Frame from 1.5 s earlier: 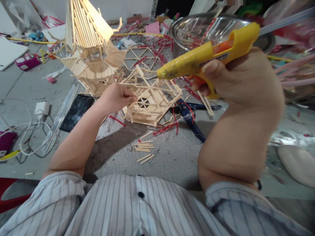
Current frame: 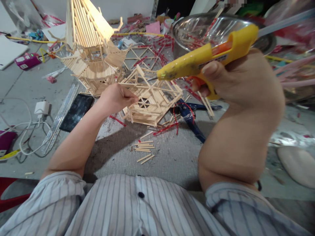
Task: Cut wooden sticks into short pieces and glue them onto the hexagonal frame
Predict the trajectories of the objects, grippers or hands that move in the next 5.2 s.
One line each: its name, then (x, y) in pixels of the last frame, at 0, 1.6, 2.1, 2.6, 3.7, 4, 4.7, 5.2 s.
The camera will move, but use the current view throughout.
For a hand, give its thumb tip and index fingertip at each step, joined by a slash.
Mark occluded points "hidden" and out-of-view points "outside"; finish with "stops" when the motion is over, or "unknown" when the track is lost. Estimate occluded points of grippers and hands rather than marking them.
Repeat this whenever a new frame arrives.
yellow hot glue gun: (209, 58) (204, 53) (189, 60) (202, 53) (171, 79) (162, 83) stops
left hand: (135, 100)/(135, 100) (126, 91)/(125, 97) unknown
right hand: (203, 66)/(197, 80) (208, 53)/(189, 62) (192, 47)/(190, 70) (213, 29)/(196, 57) (166, 87)/(172, 99) (153, 91)/(165, 102) (148, 93)/(163, 102) (148, 90)/(163, 100)

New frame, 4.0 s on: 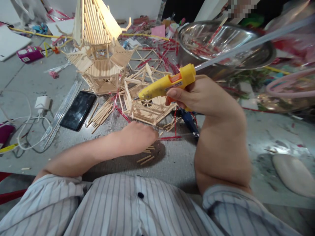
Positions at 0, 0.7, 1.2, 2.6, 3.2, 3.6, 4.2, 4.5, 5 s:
yellow hot glue gun: (169, 84) (165, 85) (166, 84) (175, 80) (180, 77) (201, 67) (206, 64) stops
short wooden stick: hidden hidden hidden hidden (136, 92) (144, 84) (144, 89) stops
left hand: (147, 137)/(147, 140) (147, 136)/(147, 140) (146, 135)/(146, 140) (139, 129)/(139, 133) (130, 96)/(130, 100) (135, 87)/(129, 94) (137, 93)/(131, 100) (139, 93)/(135, 99) (139, 94)/(135, 99)
right hand: (160, 92)/(170, 103) (154, 93)/(167, 103) (154, 91)/(167, 102) (162, 87)/(177, 98) (165, 84)/(181, 95) (192, 70)/(194, 87) (202, 68)/(195, 85) (200, 69)/(195, 84) (199, 68)/(195, 86)

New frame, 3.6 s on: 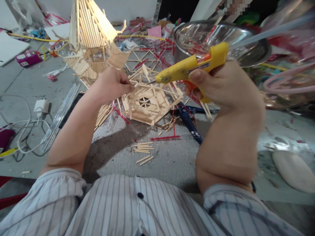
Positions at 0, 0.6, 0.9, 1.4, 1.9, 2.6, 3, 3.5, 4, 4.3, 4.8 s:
yellow hot glue gun: (194, 68) (199, 65) (199, 65) (199, 65) (197, 65) (197, 66) (198, 65) (198, 65) (204, 58) (195, 61) (195, 63)
short wooden stick: (141, 85) (141, 91) (141, 92) (142, 92) (142, 92) (142, 93) (142, 93) (142, 91) hidden hidden hidden
left hand: (131, 88)/(127, 95) (134, 95)/(129, 101) (136, 94)/(132, 100) (136, 95)/(132, 100) (137, 95)/(132, 100) (137, 96)/(133, 101) (136, 96)/(133, 101) (136, 90)/(130, 100) unknown
right hand: (185, 71)/(190, 87) (195, 69)/(191, 85) (193, 69)/(191, 84) (192, 69)/(190, 86) (193, 69)/(189, 86) (191, 69)/(188, 85) (192, 69)/(189, 87) (194, 68)/(188, 84) (211, 44)/(193, 65) (207, 43)/(185, 71) (201, 48)/(190, 73)

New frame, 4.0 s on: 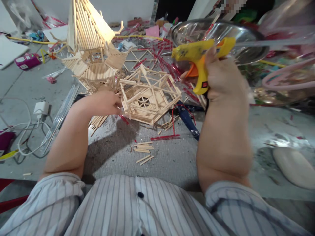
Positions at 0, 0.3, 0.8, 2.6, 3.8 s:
yellow hot glue gun: (201, 56) (192, 60) (193, 62) (177, 84) (175, 83)
right hand: (207, 42)/(191, 64) (204, 42)/(183, 70) (198, 47)/(188, 72) (168, 94)/(184, 100) (167, 93)/(182, 95)

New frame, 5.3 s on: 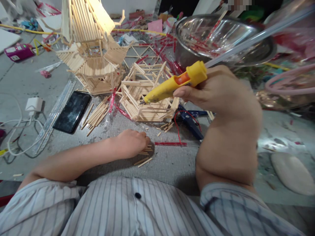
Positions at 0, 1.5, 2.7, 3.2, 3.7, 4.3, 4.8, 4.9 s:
yellow hot glue gun: (176, 83) (181, 78) (187, 78) (209, 67) (203, 71) (179, 81) stops
short wooden stick: hidden hidden (146, 137) (128, 97) (141, 85) stops
left hand: (141, 143)/(143, 144) (140, 146)/(142, 148) (137, 147)/(136, 152) (130, 101)/(130, 103) (141, 89)/(137, 92) (137, 87)/(133, 89) stops
right hand: (168, 91)/(174, 97) (170, 84)/(186, 94) (176, 86)/(191, 94) (207, 70)/(199, 85) (190, 79)/(190, 91) (167, 89)/(182, 96) (165, 88)/(178, 96) (164, 88)/(180, 96)

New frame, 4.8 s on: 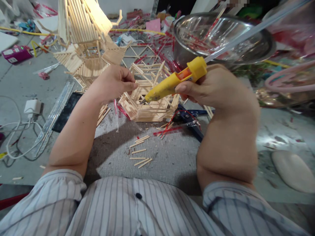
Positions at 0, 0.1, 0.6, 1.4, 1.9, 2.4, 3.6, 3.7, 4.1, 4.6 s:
yellow hot glue gun: (177, 80) (177, 80) (179, 79) (182, 75) (185, 73) (214, 57) (220, 53) (221, 53) (218, 55) (217, 56)
short wooden stick: (138, 86) (138, 86) (140, 87) (141, 88) (142, 89) (146, 89) (150, 91) stops
left hand: (136, 88)/(132, 91) (136, 88)/(132, 91) (137, 88)/(134, 91) (138, 90)/(136, 93) (139, 91)/(137, 93) (141, 92)/(139, 96) (144, 96)/(144, 97) (144, 96)/(143, 97) (146, 96)/(141, 97) (146, 97)/(141, 96)
right hand: (164, 89)/(177, 96) (163, 88)/(179, 96) (168, 83)/(177, 94) (168, 80)/(185, 91) (173, 76)/(190, 90) (205, 60)/(206, 71) (216, 58)/(208, 67) (216, 59)/(208, 68) (215, 60)/(208, 62) (214, 60)/(207, 63)

